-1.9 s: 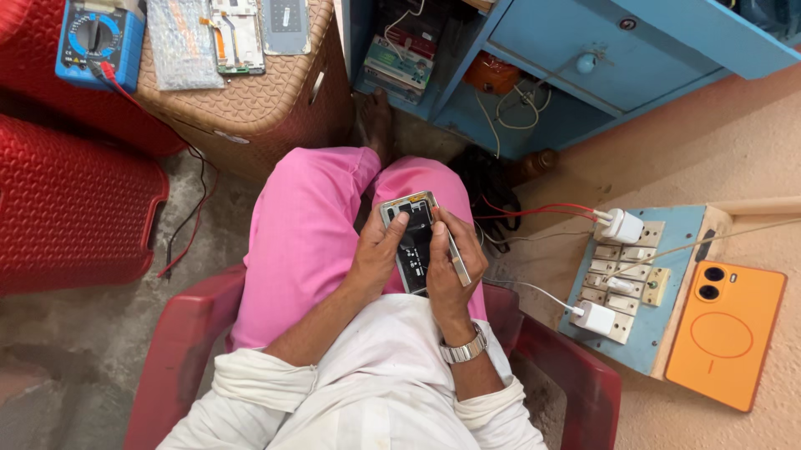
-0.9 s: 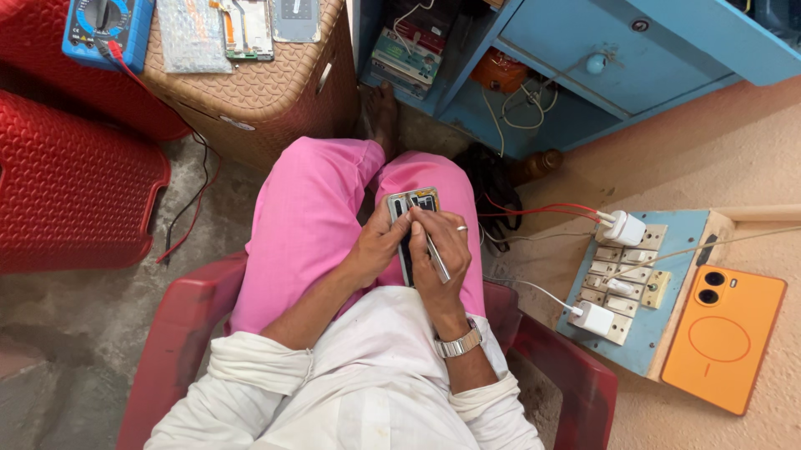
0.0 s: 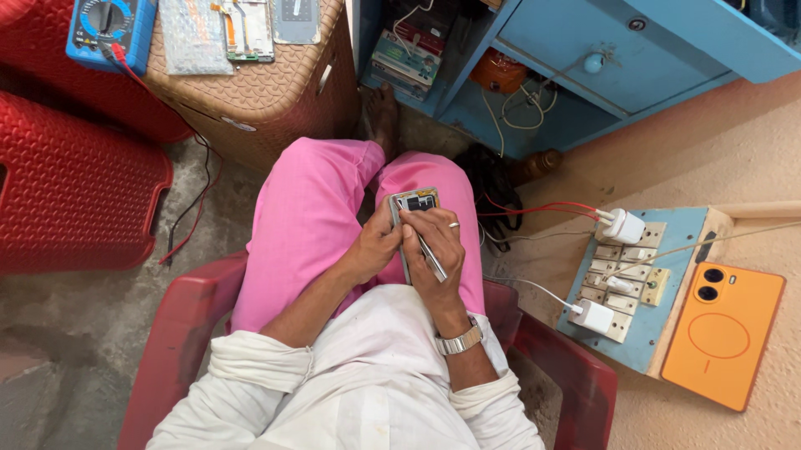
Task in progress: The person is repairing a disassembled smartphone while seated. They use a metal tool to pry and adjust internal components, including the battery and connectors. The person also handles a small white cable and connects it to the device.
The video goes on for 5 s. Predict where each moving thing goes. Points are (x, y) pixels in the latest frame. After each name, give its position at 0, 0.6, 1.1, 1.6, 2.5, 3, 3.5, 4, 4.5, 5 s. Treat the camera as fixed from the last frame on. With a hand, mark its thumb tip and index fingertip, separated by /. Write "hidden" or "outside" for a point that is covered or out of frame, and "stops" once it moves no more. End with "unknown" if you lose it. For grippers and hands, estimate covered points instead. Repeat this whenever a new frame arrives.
flat metal pry tool: (429, 254) (430, 254) (429, 256) (427, 255) (450, 246) (458, 249) (465, 246) (463, 261) (466, 250) (479, 250)
left hand: (409, 222)/(415, 204) (407, 222)/(412, 201) (408, 220)/(413, 202) (408, 223)/(414, 204) (411, 217)/(416, 199) (412, 215)/(416, 198) (412, 214)/(416, 198) (411, 214)/(417, 196) (411, 215)/(417, 195) (392, 222)/(382, 194)
right hand: (407, 226)/(406, 211) (414, 224)/(415, 209) (411, 224)/(411, 210) (407, 227)/(404, 213) (438, 215)/(441, 200) (449, 221)/(450, 209) (451, 215)/(452, 200) (453, 233)/(453, 219) (452, 217)/(453, 204) (464, 228)/(466, 211)

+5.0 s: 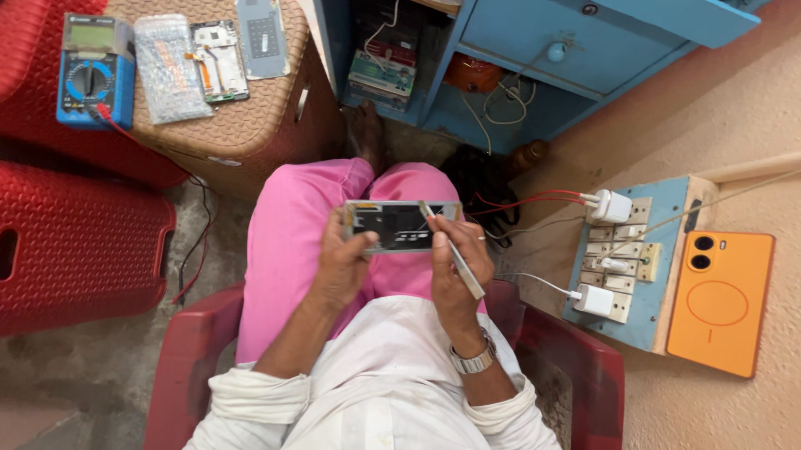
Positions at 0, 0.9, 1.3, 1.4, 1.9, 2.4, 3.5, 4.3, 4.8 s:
disassembled smartphone frame: (400, 226) (417, 226) (417, 222) (417, 220) (418, 222) (418, 217) stops
flat metal pry tool: (454, 254) (418, 262) (405, 265) (417, 259) (414, 264) (404, 263) (408, 261) (413, 254) (399, 264)
left hand: (372, 236)/(360, 209) (395, 247)/(398, 219) (394, 240)/(395, 215) (394, 242)/(395, 216) (396, 241)/(400, 216) (395, 236)/(398, 212) (399, 237)/(399, 213) (399, 237)/(398, 210) (393, 234)/(391, 205)
right hand: (438, 233)/(437, 217) (401, 241)/(398, 229) (387, 245)/(386, 232) (401, 237)/(397, 222) (395, 241)/(392, 227) (387, 240)/(383, 228) (391, 240)/(389, 225) (399, 233)/(396, 219) (379, 241)/(376, 229)

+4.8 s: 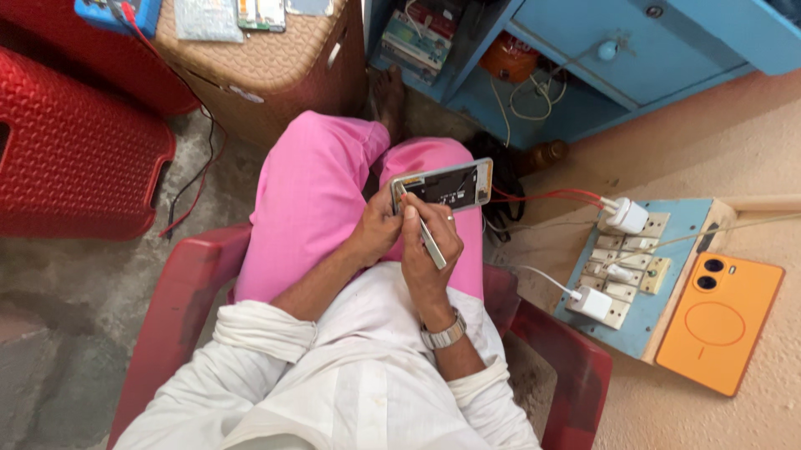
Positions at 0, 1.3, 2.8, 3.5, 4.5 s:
disassembled smartphone frame: (442, 188) (442, 188) (440, 192) (440, 190) (429, 204)
flat metal pry tool: (425, 234) (419, 232) (468, 213) stops
right hand: (409, 207)/(408, 194) (405, 210)/(406, 194) (463, 190)/(464, 175) (459, 190)/(460, 177) (450, 201)/(452, 184)

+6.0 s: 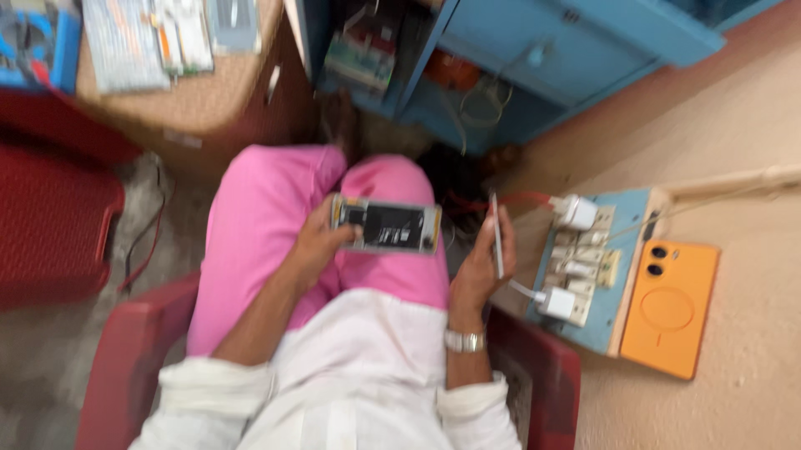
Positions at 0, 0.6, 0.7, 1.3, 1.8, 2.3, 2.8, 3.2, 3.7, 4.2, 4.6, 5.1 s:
disassembled smartphone frame: (386, 226) (355, 217) (354, 219) (331, 228) (330, 231) (326, 240) (329, 231) (331, 242) (318, 236) (318, 232) (329, 240) (326, 241)
flat metal pry tool: (497, 236) (579, 63) outside outside outside outside outside outside outside hidden hidden hidden
left hand: (354, 235)/(356, 212) (326, 218)/(334, 204) (326, 215)/(332, 200) (321, 215)/(341, 194) (319, 212)/(346, 190) (312, 209)/(341, 188) (313, 196)/(345, 189) (301, 201)/(331, 184) (289, 197)/(318, 176) (283, 181)/(310, 157) (300, 190)/(328, 171) (299, 188)/(329, 172)
right hand: (491, 222)/(498, 210) (572, 100)/(566, 83) outside outside (625, 51)/(610, 66) (422, 168)/(435, 157) (390, 205)/(410, 180) (352, 252)/(338, 247) (362, 251)/(354, 254) (351, 263)/(343, 235) (362, 234)/(356, 255) (356, 268)/(349, 238)

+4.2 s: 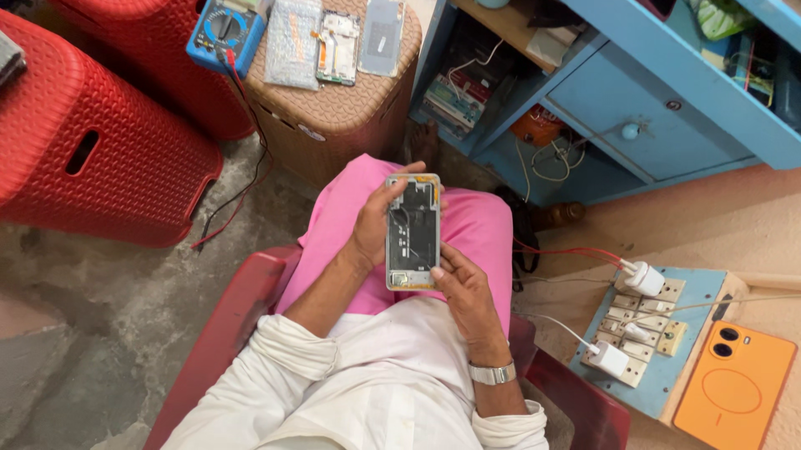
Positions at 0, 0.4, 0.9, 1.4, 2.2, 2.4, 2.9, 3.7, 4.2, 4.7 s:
disassembled smartphone frame: (413, 233) (419, 242) (417, 242) (418, 242) (417, 244) (418, 243) (416, 242) (420, 244) stops
left hand: (400, 180)/(424, 166) (412, 191)/(437, 182) (410, 189)/(435, 183) (413, 191)/(436, 183) (413, 193)/(433, 184) (415, 193)/(432, 184) (413, 193)/(429, 184) (418, 197)/(433, 186) stops
right hand: (435, 268)/(430, 241) (446, 245)/(435, 262) (439, 274)/(434, 245) (443, 263)/(436, 250) (434, 275)/(434, 250) (439, 262)/(435, 248) (436, 269)/(435, 248) (441, 275)/(434, 256) (442, 265)/(435, 257) (441, 268)/(434, 257)

